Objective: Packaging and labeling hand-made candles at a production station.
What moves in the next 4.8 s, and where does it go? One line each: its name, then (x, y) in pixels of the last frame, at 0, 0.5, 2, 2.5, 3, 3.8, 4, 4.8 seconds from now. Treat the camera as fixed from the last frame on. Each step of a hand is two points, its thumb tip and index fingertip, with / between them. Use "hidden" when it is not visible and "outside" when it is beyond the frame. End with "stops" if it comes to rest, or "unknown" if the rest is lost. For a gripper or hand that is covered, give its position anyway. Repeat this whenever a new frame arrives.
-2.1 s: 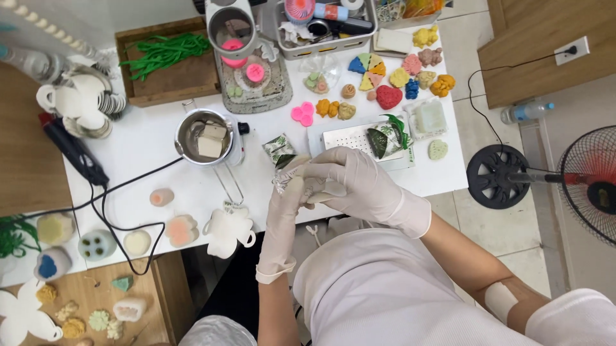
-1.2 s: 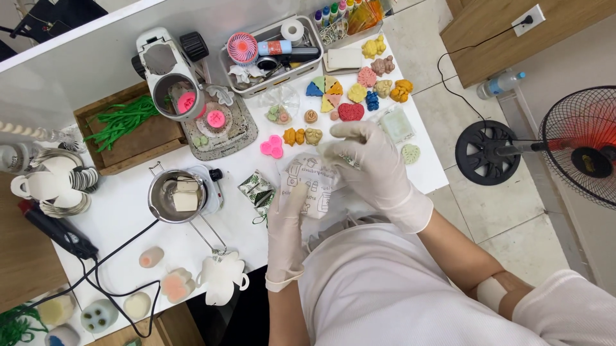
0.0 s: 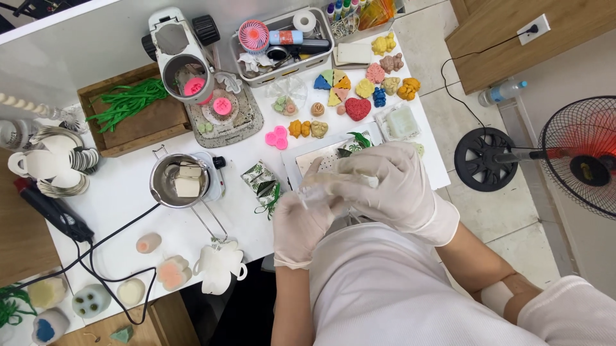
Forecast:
printed translucent wrapper bag: (318, 195) (291, 197) (209, 240) (219, 246) (293, 209) (299, 186) (292, 176) (294, 180)
beige bear-shaped candle: (282, 200) (270, 200) (378, 120) (388, 154) stops
left hand: (300, 190)/(317, 159) (244, 202)/(225, 151) (172, 240)/(136, 224) (185, 241)/(154, 223) (251, 187)/(244, 164) (257, 166)/(281, 167) (244, 166)/(267, 174) (265, 184)/(267, 180)
right hand: (347, 198)/(336, 186) (320, 190)/(307, 154) (360, 137)/(356, 137) (364, 127)/(358, 134) (307, 148)/(295, 153) (298, 143)/(309, 146) (305, 131)/(314, 137) (301, 148)/(309, 161)

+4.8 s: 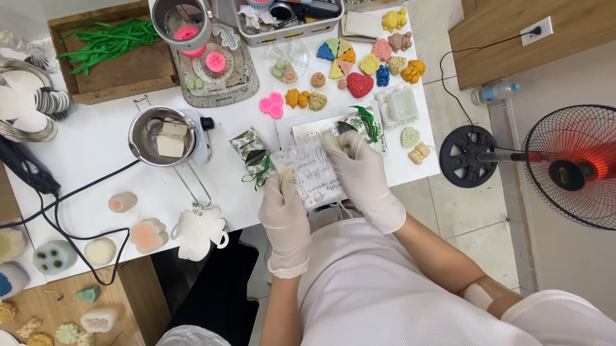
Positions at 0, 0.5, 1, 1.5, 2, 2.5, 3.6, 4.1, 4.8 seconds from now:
printed translucent wrapper bag: (313, 175) (317, 178) (317, 159) (334, 167) (343, 187) (353, 208) stops
green leaf-patterned gift box: (258, 164) (258, 164) (258, 164) (258, 164) (258, 164) (268, 192) (351, 283) (355, 270) outside
green ribbon: (261, 173) (261, 173) (261, 173) (261, 173) (261, 173) (258, 193) (387, 316) (400, 296) hidden
white unfolded petal-shaped box: (200, 232) (200, 232) (200, 232) (200, 232) (226, 197) (237, 220) stops
left hand: (288, 178)/(288, 173) (301, 175)/(302, 185) (296, 152)/(296, 159) (258, 201)/(240, 204) (249, 212)/(245, 199) (291, 209)/(244, 185) (322, 221)/(325, 186) (327, 218)/(314, 189) (328, 214)/(364, 225)
right hand: (327, 142)/(332, 157) (326, 161)/(326, 164) (319, 150)/(326, 153) (340, 162)/(356, 162) (293, 167)/(290, 156) (291, 178)/(291, 171) (367, 195)/(349, 158) (383, 153)/(387, 146) (394, 208)/(382, 189)

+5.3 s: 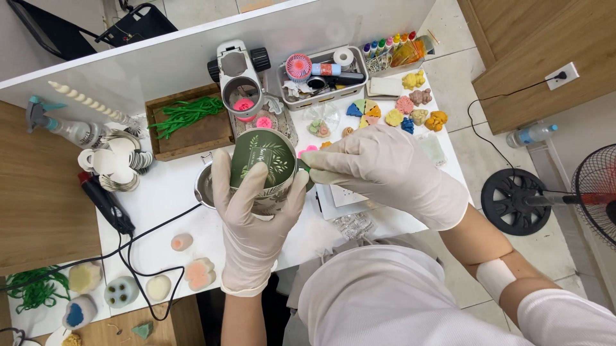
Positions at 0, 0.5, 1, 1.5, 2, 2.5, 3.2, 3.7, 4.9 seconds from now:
green leaf-patterned gift box: (264, 168) (275, 175) (273, 171) (263, 178) (252, 184) (228, 184) (179, 198) (154, 206) (194, 165)
green ribbon: (304, 168) (323, 195) (308, 190) (297, 188) (287, 160) (277, 163) (234, 181) (222, 88) hidden
left hand: (302, 183)/(259, 170) (304, 195)/(301, 181) (300, 191)/(298, 173) (289, 196)/(292, 185) (287, 195)/(275, 178) (277, 193)/(266, 181) (238, 204)/(233, 193) (210, 212)/(195, 203) (260, 193)/(211, 169)
right hand: (323, 179)/(309, 157) (336, 185)/(321, 170) (324, 186)/(308, 171) (308, 185)/(314, 174) (303, 138)/(299, 127) (280, 134)/(284, 136) (237, 165)/(229, 154) (231, 62)/(241, 59) (217, 86)/(213, 96)

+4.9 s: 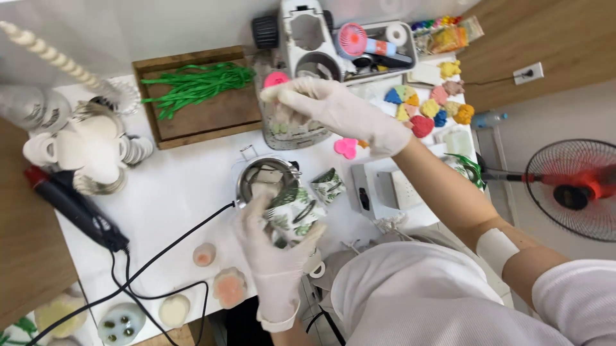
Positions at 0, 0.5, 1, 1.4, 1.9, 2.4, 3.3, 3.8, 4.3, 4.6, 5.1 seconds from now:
green leaf-patterned gift box: (294, 213) (440, 189) (547, 199) (547, 199) (547, 199) (442, 186) (439, 215) (454, 219) (462, 218) (457, 218) (418, 211)
left hand: (322, 225)/(265, 190) (420, 202)/(390, 168) (498, 221)/(494, 219) (532, 221)/(524, 211) (401, 131)/(381, 111) (397, 182)/(387, 185) (411, 202)/(403, 204) (431, 205)/(421, 208) (442, 214)/(436, 199) (430, 217)/(427, 205) (387, 226)/(376, 211)
right hand: (287, 90)/(270, 96) (471, 107)/(446, 80) (509, 115)/(508, 74) (578, 90)/(506, 75) (402, 254)/(415, 245) (423, 192)/(423, 181) (426, 211)/(428, 207) (434, 215)/(428, 207) (421, 246)/(420, 237) (438, 226)/(432, 204) (429, 223)/(424, 213)

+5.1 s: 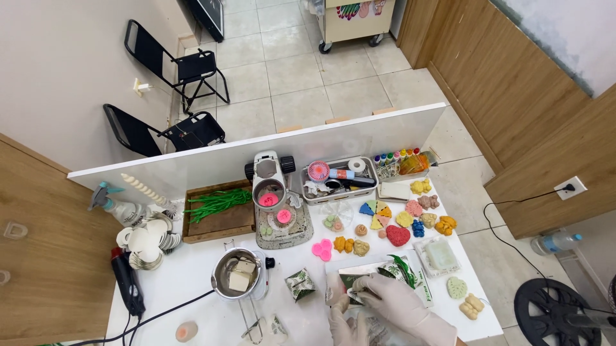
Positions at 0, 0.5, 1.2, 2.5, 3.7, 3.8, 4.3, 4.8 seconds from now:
green leaf-patterned gift box: (354, 287) (351, 290) (351, 298) (349, 286) (312, 281) (306, 286) (273, 279) (282, 269)
pink candle in printed wrapper: hidden hidden hidden hidden (323, 286) (313, 294) (278, 295) (295, 283)
left hand: (360, 316)/(345, 300) (357, 299)/(340, 287) (360, 301)/(343, 293) (345, 287)/(344, 288) (330, 296)/(317, 270) (322, 304)/(307, 278) (286, 298)/(270, 281) (300, 287)/(289, 280)
right hand: (360, 297)/(357, 288) (357, 296)/(355, 289) (353, 296)/(345, 288) (353, 288)/(345, 272) (346, 279)/(337, 274) (340, 280)/(331, 276) (300, 279)/(294, 275) (312, 275)/(309, 265)

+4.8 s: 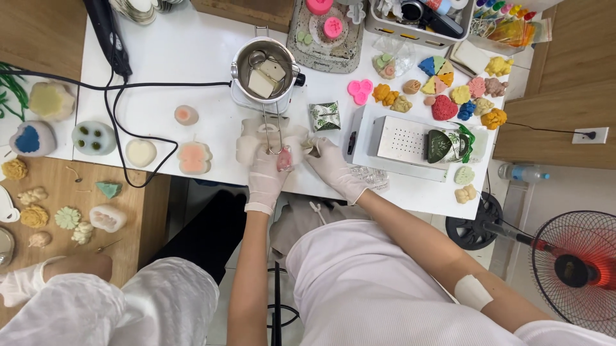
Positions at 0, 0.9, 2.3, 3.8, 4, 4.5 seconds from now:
green leaf-patterned gift box: (272, 141) (272, 120) (256, 136) (260, 210) stops
pink candle in printed wrapper: (285, 160) (276, 165) (249, 180) (340, 173) (331, 177) (332, 175)
left hand: (290, 165)/(279, 154) (289, 174)/(273, 149) (254, 189)/(247, 163) (336, 184)/(323, 153) (318, 180)/(323, 162) (328, 181)/(319, 159)
right hand: (307, 155)/(305, 143) (301, 124)/(304, 109) (280, 137)/(281, 112) (367, 162)/(376, 151) (363, 171)/(366, 155) (377, 165)/(379, 151)

